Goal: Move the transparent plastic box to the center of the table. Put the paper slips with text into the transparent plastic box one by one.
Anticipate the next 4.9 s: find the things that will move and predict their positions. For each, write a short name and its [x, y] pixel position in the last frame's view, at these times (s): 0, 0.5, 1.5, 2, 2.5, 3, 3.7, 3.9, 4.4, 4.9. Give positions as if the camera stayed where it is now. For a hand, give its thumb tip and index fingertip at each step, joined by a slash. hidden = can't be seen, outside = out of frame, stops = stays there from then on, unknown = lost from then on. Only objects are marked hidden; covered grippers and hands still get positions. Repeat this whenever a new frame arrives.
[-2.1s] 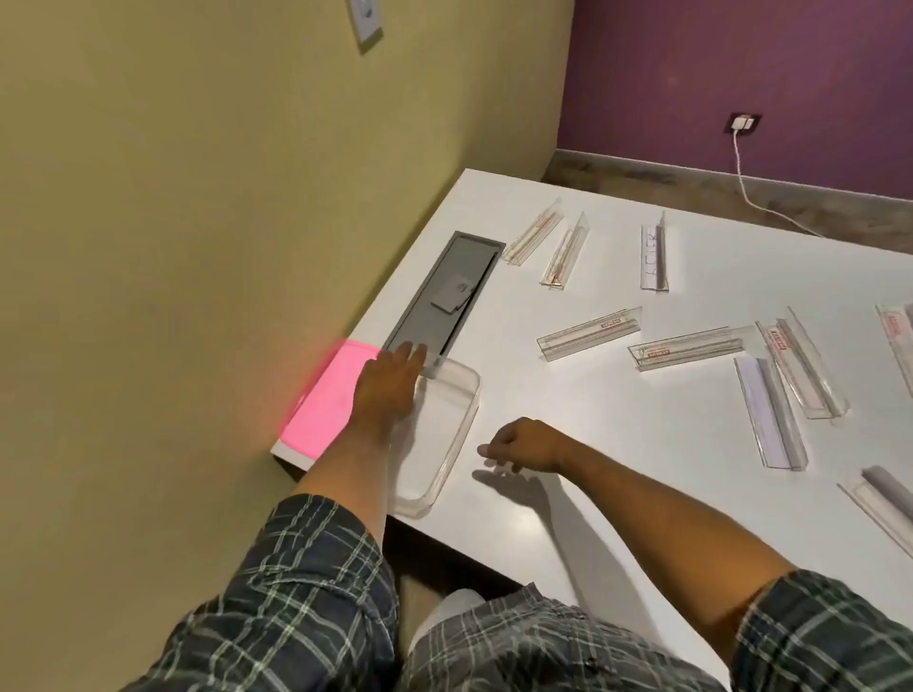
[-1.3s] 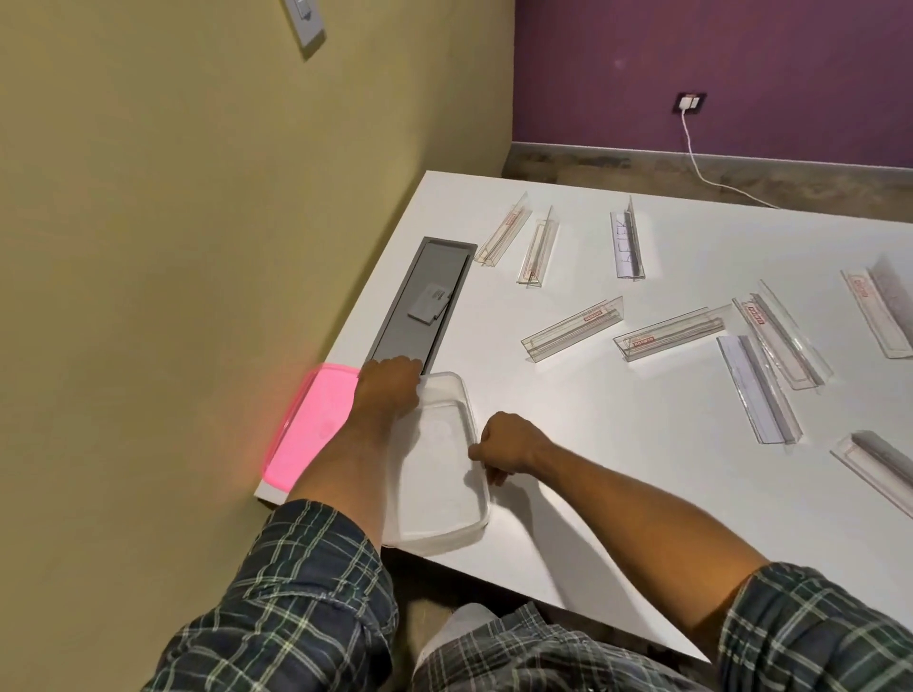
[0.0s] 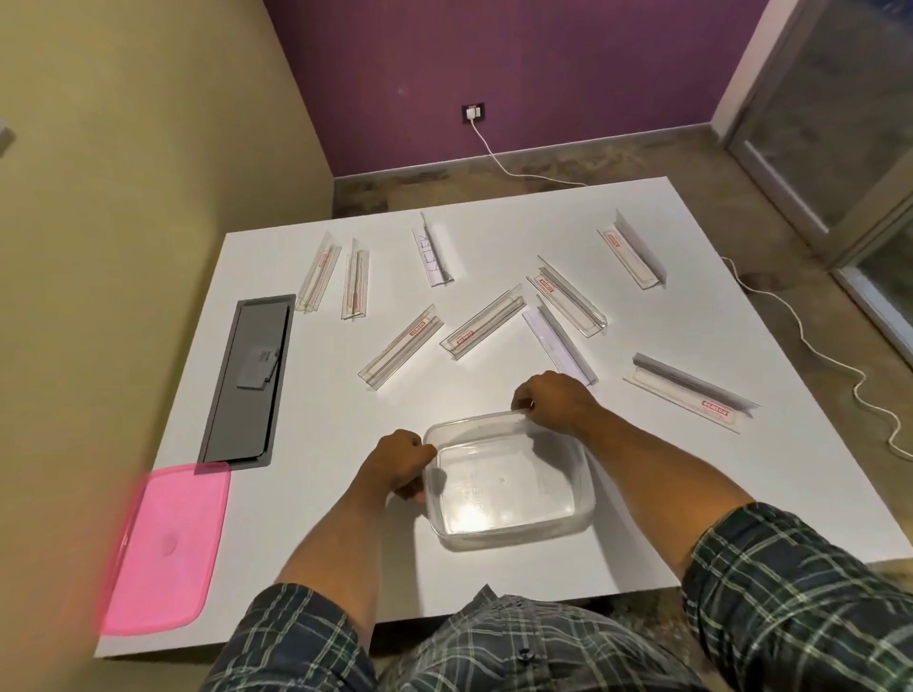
clear holder with BITTER slip: [558, 342] [558, 342] [558, 342] [555, 333] [539, 319] [494, 349] [442, 389] [458, 413] [492, 445] [499, 460]
left hand: [431, 454]/[420, 465] [443, 379]/[425, 410] [565, 348]/[551, 343] [573, 355]/[579, 353] [478, 314]/[460, 314] [448, 350]/[442, 362] [431, 380]/[440, 381] [459, 399]/[462, 409] [507, 430]/[517, 426] [458, 459]/[461, 448]
right hand: [535, 409]/[519, 412] [569, 376]/[572, 387] [607, 356]/[616, 373] [588, 363]/[595, 371] [585, 332]/[592, 343] [540, 351]/[551, 356] [503, 429]/[525, 428] [516, 398]/[518, 350] [543, 461]/[523, 422] [542, 459]/[535, 438]

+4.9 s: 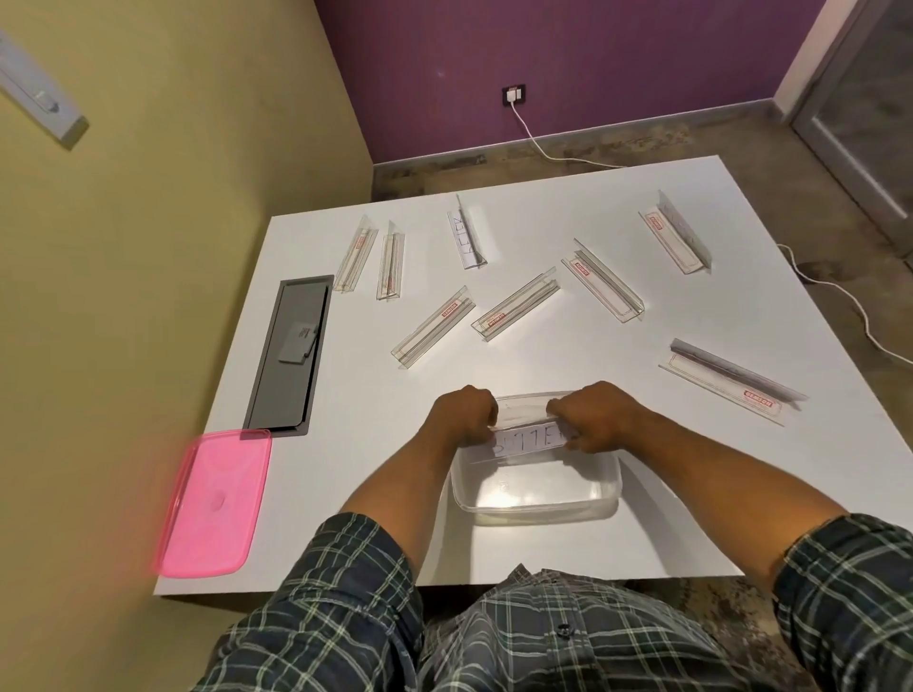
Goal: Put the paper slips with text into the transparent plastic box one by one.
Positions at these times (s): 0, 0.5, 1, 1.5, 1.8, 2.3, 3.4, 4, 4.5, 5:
clear holder with CHAN/TIGER slip: [733, 381] [733, 381] [733, 381] [733, 381] [733, 381] [733, 381] [741, 380] [729, 355] [634, 338] [521, 350]
left hand: [484, 436]/[488, 426] [471, 435]/[473, 434] [460, 427]/[470, 425] [486, 425]/[481, 425] [523, 374]/[507, 390] [623, 365]/[611, 377] [695, 358]/[676, 334] [660, 337]/[659, 327] [563, 335]/[568, 326] [475, 325]/[461, 318]
right hand: [569, 441]/[563, 419] [577, 422]/[567, 421] [569, 422]/[562, 422] [570, 429]/[564, 427] [568, 398]/[577, 404] [747, 395]/[742, 400] [803, 391]/[795, 408] [783, 385]/[808, 368] [690, 364]/[693, 337] [566, 379]/[561, 348]

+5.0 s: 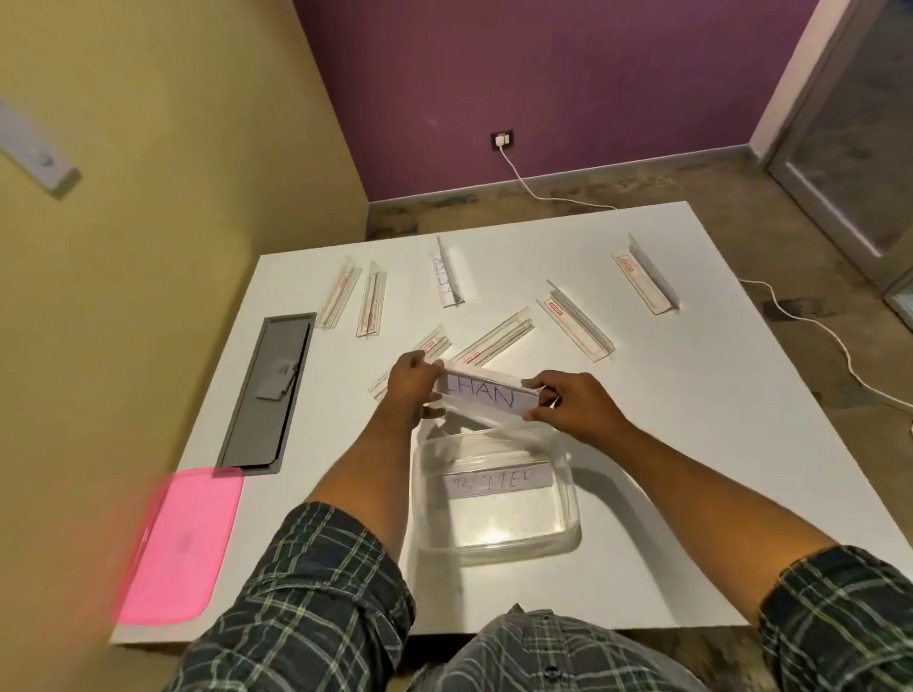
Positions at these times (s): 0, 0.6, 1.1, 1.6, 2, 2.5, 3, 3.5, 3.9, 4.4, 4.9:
clear holder with CHAN/TIGER slip: [485, 391] [450, 433] [477, 479] [482, 486] [494, 497] [505, 500] [501, 512] stops
left hand: [441, 367]/[429, 359] [453, 398]/[446, 385] [511, 469]/[519, 444] [518, 475]/[518, 457] [537, 482]/[539, 463] [497, 517]/[489, 492] [481, 525]/[471, 502] [482, 515]/[472, 495] [443, 514]/[458, 493] [456, 436]/[433, 443] [373, 384]/[361, 376]
right hand: [527, 421]/[523, 390] [477, 452]/[468, 412] [513, 489]/[498, 408] [516, 500]/[507, 441] [530, 504]/[543, 464] [537, 507]/[549, 470] [540, 513]/[527, 486] [541, 507]/[526, 486] [549, 521]/[538, 492] [481, 440]/[516, 438] [446, 346]/[454, 325]

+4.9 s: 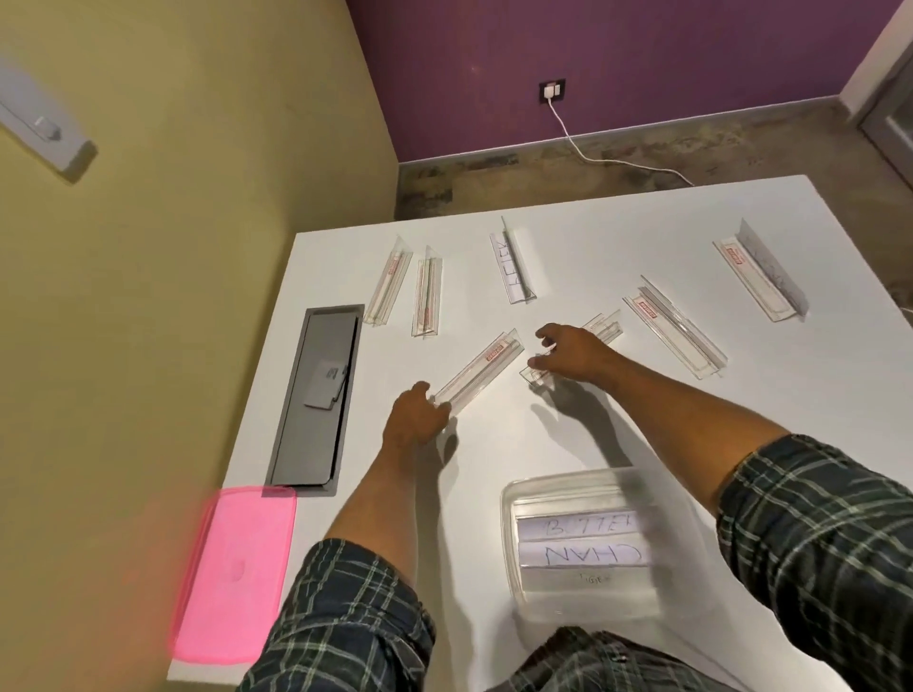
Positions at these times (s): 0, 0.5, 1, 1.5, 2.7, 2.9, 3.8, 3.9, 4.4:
clear holder with SUPERMAN slip: [478, 372] [480, 375] [484, 371] [547, 411] [591, 515] [586, 515] [585, 523] stops
left hand: [444, 404]/[427, 391] [439, 409]/[450, 409] [419, 395]/[434, 384] [462, 423]/[489, 427] [523, 519]/[532, 505] [518, 519]/[523, 504] [557, 523]/[530, 522] [564, 512]/[536, 515] [537, 413]/[536, 419]
right hand: [532, 364]/[538, 334] [516, 362]/[516, 320] [548, 364]/[522, 326] [613, 427]/[597, 379] [673, 543]/[677, 503] [674, 545]/[674, 507] [632, 511]/[636, 502] [617, 513]/[633, 498] [644, 419]/[653, 403]

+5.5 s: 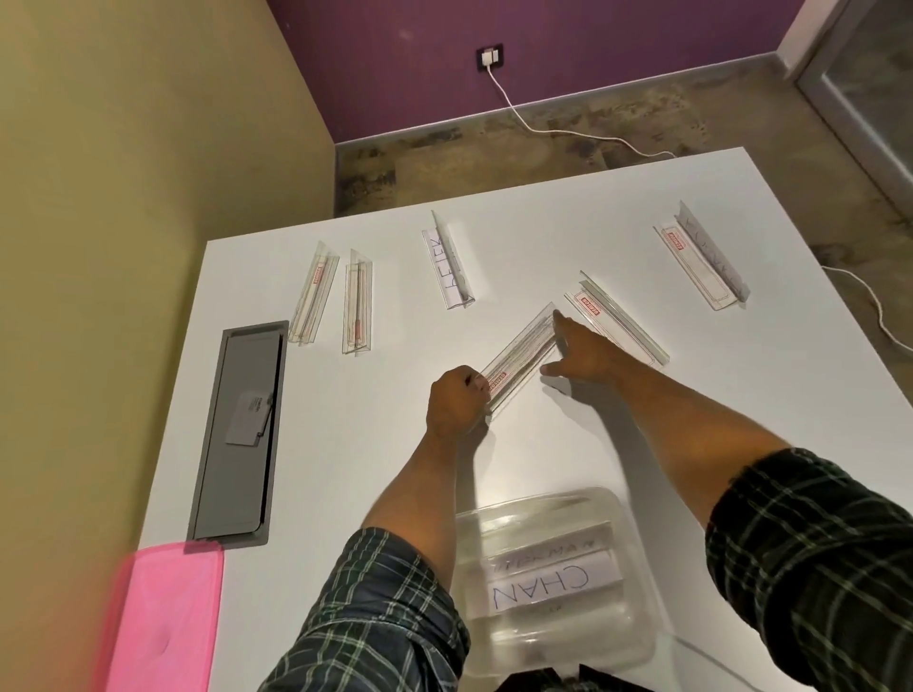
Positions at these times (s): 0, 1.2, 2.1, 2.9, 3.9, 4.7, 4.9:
clear holder with ELEPHANT slip: [519, 360] [524, 499] [547, 587] [543, 597] [550, 595] stops
left hand: [475, 389]/[483, 396] [443, 502]/[453, 503] [504, 613]/[487, 589] [494, 616]/[488, 589] [558, 430]/[553, 450] [650, 360]/[651, 375] [649, 348]/[657, 368]
right hand: [544, 372]/[559, 310] [584, 523]/[588, 458] [602, 618]/[614, 542] [587, 611]/[597, 556] [644, 437]/[639, 423] [659, 392]/[676, 340] [649, 405]/[654, 355]

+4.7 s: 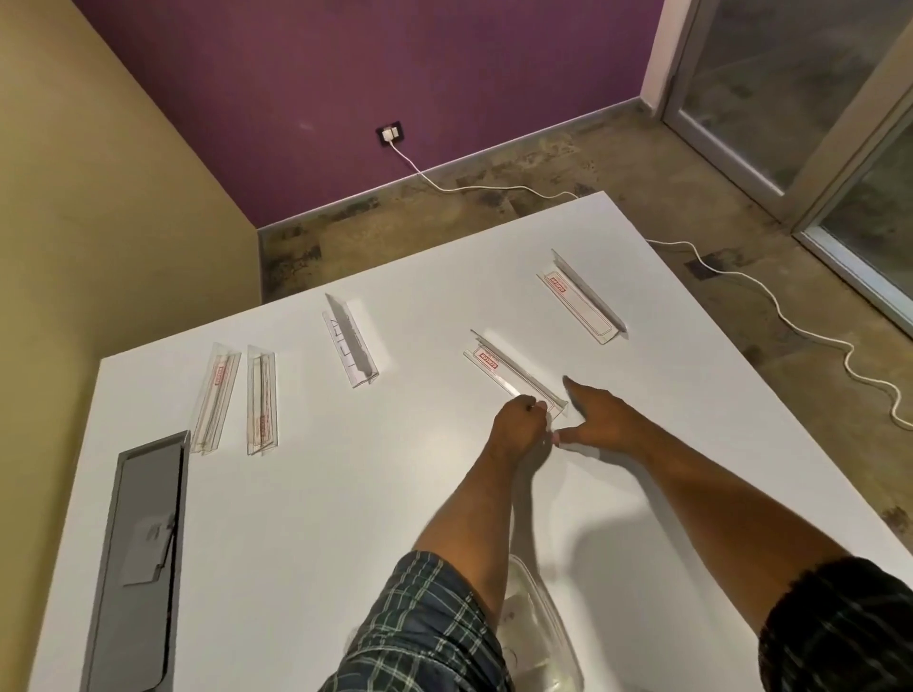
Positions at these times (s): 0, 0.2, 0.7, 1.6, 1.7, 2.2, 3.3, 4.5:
clear holder with PANDA slip: [514, 375] [505, 372] [499, 376] [439, 585] [439, 606] [454, 643] [452, 665] hidden
left hand: [540, 409]/[544, 424] [538, 396]/[549, 415] [483, 424]/[490, 423] [364, 611]/[383, 604] [352, 625]/[382, 619] [396, 688]/[387, 639] [403, 609]/[380, 624] [591, 353]/[581, 345]
right hand: [554, 439]/[566, 382] [545, 455]/[548, 401] [521, 493]/[503, 428] [493, 599]/[471, 527] [493, 623]/[473, 547] [508, 654]/[495, 587] [468, 621]/[479, 586] [625, 366]/[621, 328]

